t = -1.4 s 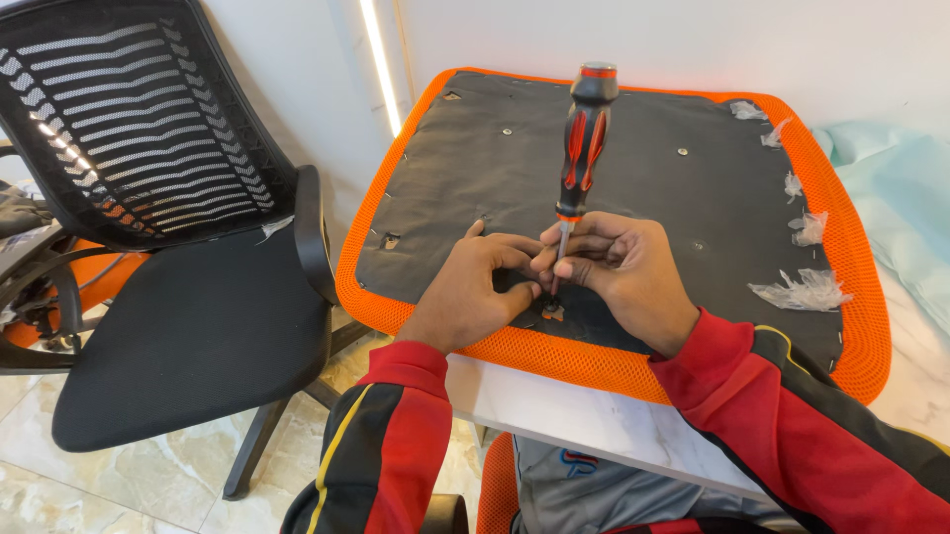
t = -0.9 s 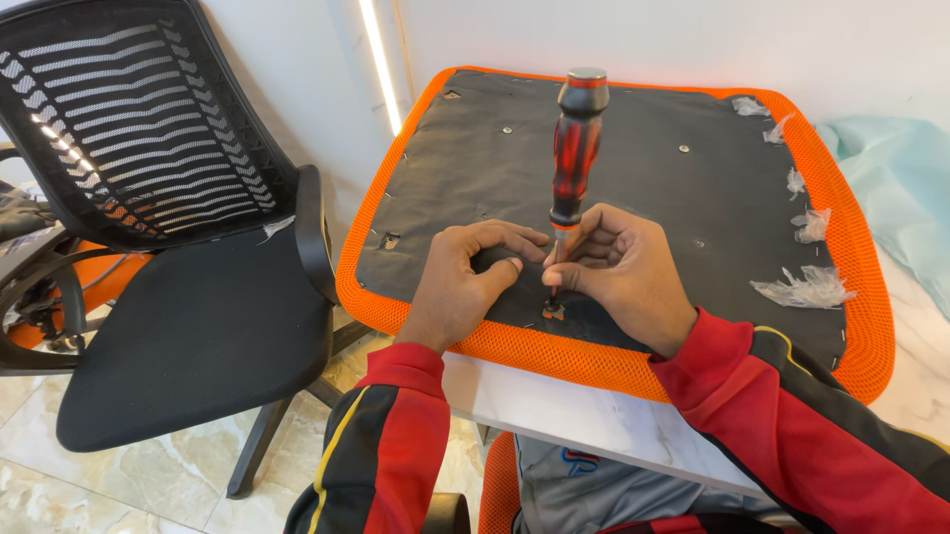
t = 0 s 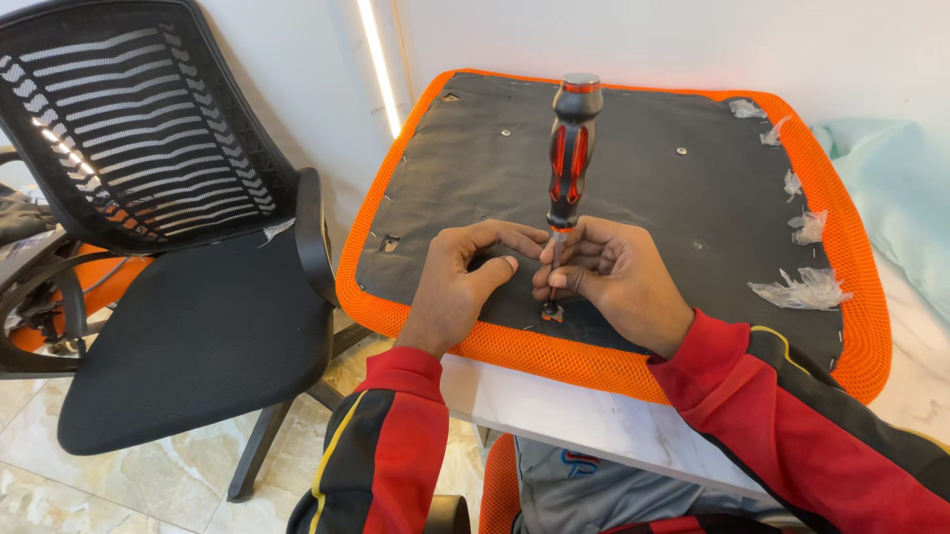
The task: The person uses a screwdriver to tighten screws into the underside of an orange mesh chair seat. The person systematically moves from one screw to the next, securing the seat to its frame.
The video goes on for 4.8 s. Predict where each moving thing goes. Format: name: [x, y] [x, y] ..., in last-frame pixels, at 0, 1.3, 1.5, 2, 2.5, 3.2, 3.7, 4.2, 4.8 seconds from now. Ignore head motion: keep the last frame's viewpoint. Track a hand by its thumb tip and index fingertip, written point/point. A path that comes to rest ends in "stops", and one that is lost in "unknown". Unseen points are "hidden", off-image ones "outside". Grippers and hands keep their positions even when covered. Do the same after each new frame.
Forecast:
red and black screwdriver: [567, 190] [554, 196] [587, 178] [569, 187] [559, 200] [586, 142] [555, 199] [571, 183] [665, 162]
left hand: [506, 265]/[533, 252] [520, 91]/[568, 189] [571, 81]/[620, 127] [560, 81]/[571, 163] [562, 75]/[579, 170] [566, 91]/[593, 149] [543, 94]/[574, 156] [501, 102]/[563, 111] [430, 212]/[378, 183]
right hand: [555, 275]/[545, 259] [547, 285]/[548, 266] [557, 279]/[548, 252] [546, 289]/[544, 265] [542, 289]/[541, 266] [550, 288]/[537, 274] [536, 291]/[532, 284] [550, 271]/[549, 273] [609, 221]/[602, 225]

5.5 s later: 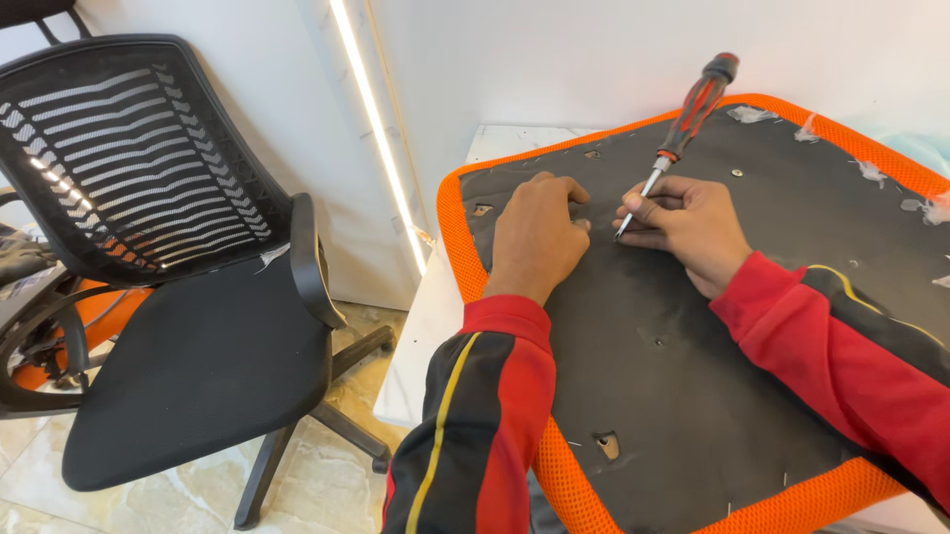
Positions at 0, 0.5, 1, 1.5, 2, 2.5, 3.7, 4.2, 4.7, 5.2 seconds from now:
red and black screwdriver: [680, 139] [662, 164] [631, 143] [631, 160] [624, 153] [619, 148] [613, 154] [625, 164] [600, 161] [623, 149]
orange mesh chair seat with black underside: [720, 282] [747, 303] stops
left hand: [584, 222]/[580, 204] [578, 239]/[575, 232] [582, 257]/[585, 249] [575, 256]/[581, 251] [611, 124]/[638, 102] [660, 144]/[622, 109] [565, 205]/[587, 195] stops
right hand: [632, 197]/[627, 199] [633, 224]/[629, 232] [596, 214]/[592, 216] [595, 230]/[591, 225] [598, 230]/[590, 224] [601, 237]/[588, 212] [588, 233]/[586, 216] [591, 227]/[594, 206] [586, 225]/[587, 209] [593, 228]/[583, 197]

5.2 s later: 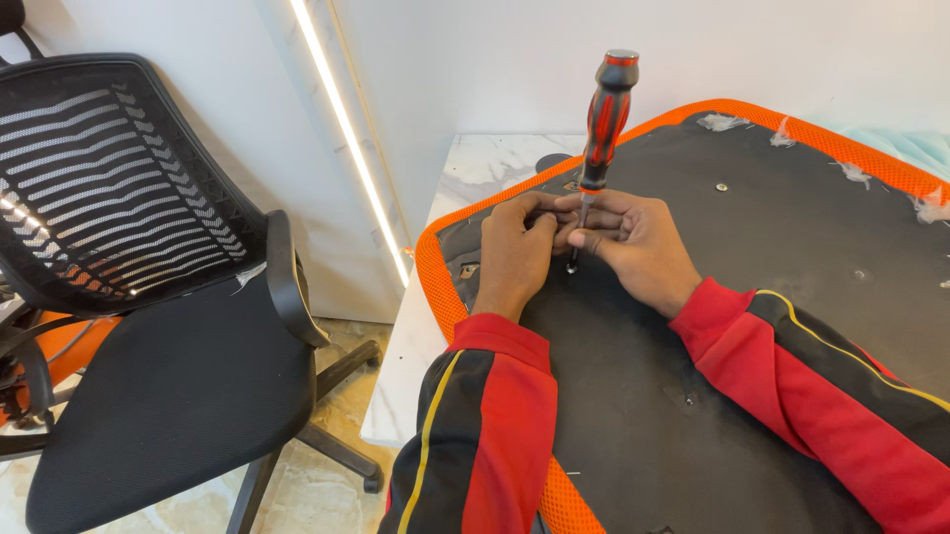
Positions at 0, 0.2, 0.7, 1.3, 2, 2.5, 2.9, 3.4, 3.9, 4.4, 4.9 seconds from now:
red and black screwdriver: [598, 159] [601, 160] [604, 158] [625, 163] [525, 182] [598, 155] [600, 156] [612, 156] [625, 158] [615, 153] [585, 155]
right hand: [573, 238]/[561, 207] [569, 236]/[558, 214] [572, 229]/[569, 200] [590, 229]/[569, 197] [563, 250]/[551, 221] [587, 233]/[570, 211] [586, 229]/[573, 200] [576, 233]/[571, 202] [581, 237]/[572, 200] [582, 231]/[570, 191] [575, 228]/[561, 204]

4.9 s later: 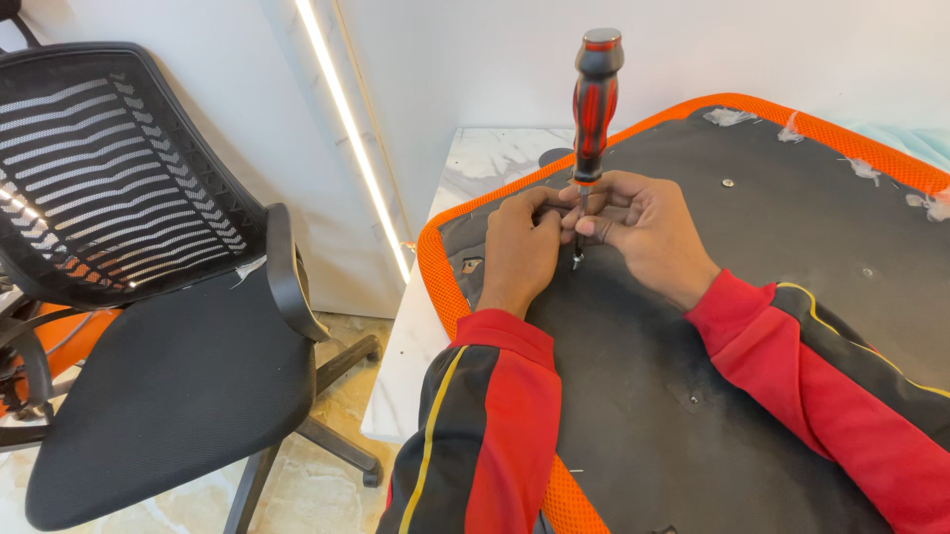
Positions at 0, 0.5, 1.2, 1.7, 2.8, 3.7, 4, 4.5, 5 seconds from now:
red and black screwdriver: [589, 148] [580, 150] [586, 149] [588, 143] [652, 127] [630, 138] [590, 143] [598, 135] [613, 132]
left hand: [548, 215]/[568, 201] [541, 222]/[567, 207] [539, 233]/[573, 203] [542, 229]/[570, 201] [591, 270]/[588, 232] [605, 279]/[578, 234] [608, 279]/[583, 234] [597, 276]/[584, 236] [594, 269]/[583, 225]
right hand: [579, 223]/[565, 198] [583, 220]/[571, 208] [573, 223]/[575, 205] [580, 215]/[572, 190] [631, 188]/[625, 158] [600, 212]/[597, 165] [579, 221]/[583, 188] [579, 218]/[577, 196] [590, 213]/[581, 189]

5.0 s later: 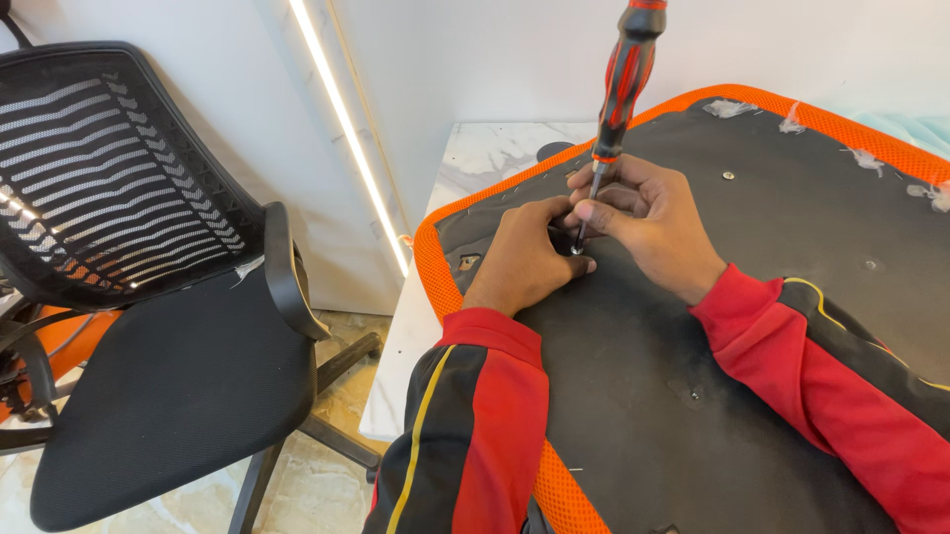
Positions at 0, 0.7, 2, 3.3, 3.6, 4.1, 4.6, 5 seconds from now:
red and black screwdriver: [612, 128] [615, 129] [673, 152] [663, 140] [646, 146] [674, 147] [655, 159] [638, 162]
small silver screw: [576, 249] [573, 250] [576, 242] [539, 247] [531, 242] [588, 279] [594, 285] [592, 291]
left hand: [593, 266]/[582, 221] [591, 265]/[577, 231] [599, 261]/[582, 223] [554, 265]/[552, 220] [548, 261]/[542, 216] [595, 292]/[599, 224] [594, 305]/[606, 215] [593, 305]/[606, 210]
right hand: [588, 209]/[579, 185] [587, 207]/[572, 184] [646, 216]/[645, 209] [609, 182]/[612, 179] [597, 191]/[598, 187] [633, 198]/[632, 192] [618, 223]/[613, 216] [609, 242]/[604, 225]

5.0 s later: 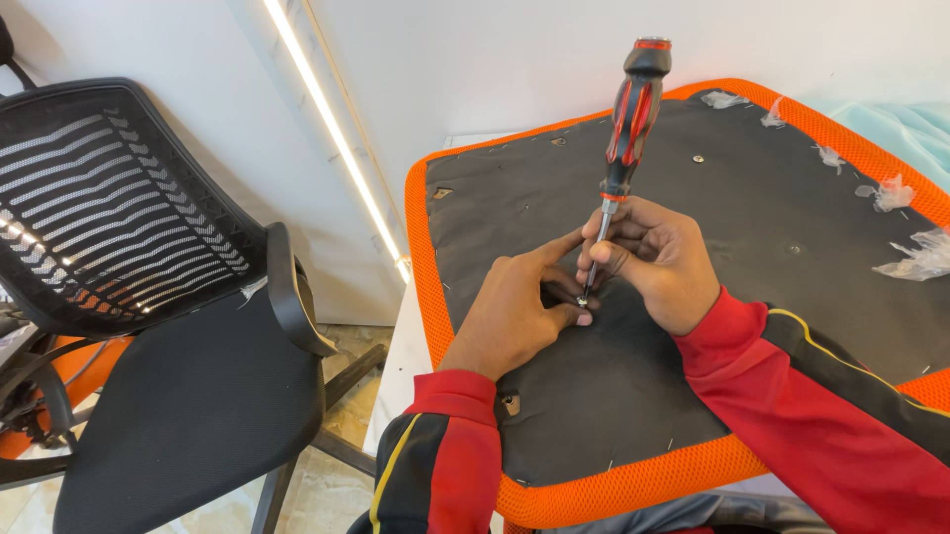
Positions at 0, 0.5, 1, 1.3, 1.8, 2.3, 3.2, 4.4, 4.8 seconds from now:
red and black screwdriver: [620, 169] [612, 185] [589, 184] [578, 191] [585, 192] [596, 188] [594, 188] [590, 185] [608, 188]
left hand: [584, 315]/[591, 219] [584, 326]/[557, 188] [582, 317]/[540, 176] [576, 322]/[559, 191] [581, 321]/[578, 206] [581, 322]/[587, 231] [585, 322]/[579, 275] stops
right hand: [596, 251]/[590, 234] [586, 269]/[588, 250] [584, 267]/[568, 240] [572, 279]/[575, 248] [584, 272]/[580, 245] [582, 268]/[578, 247] [588, 269]/[569, 243] [590, 265]/[577, 242] [588, 263]/[581, 243]

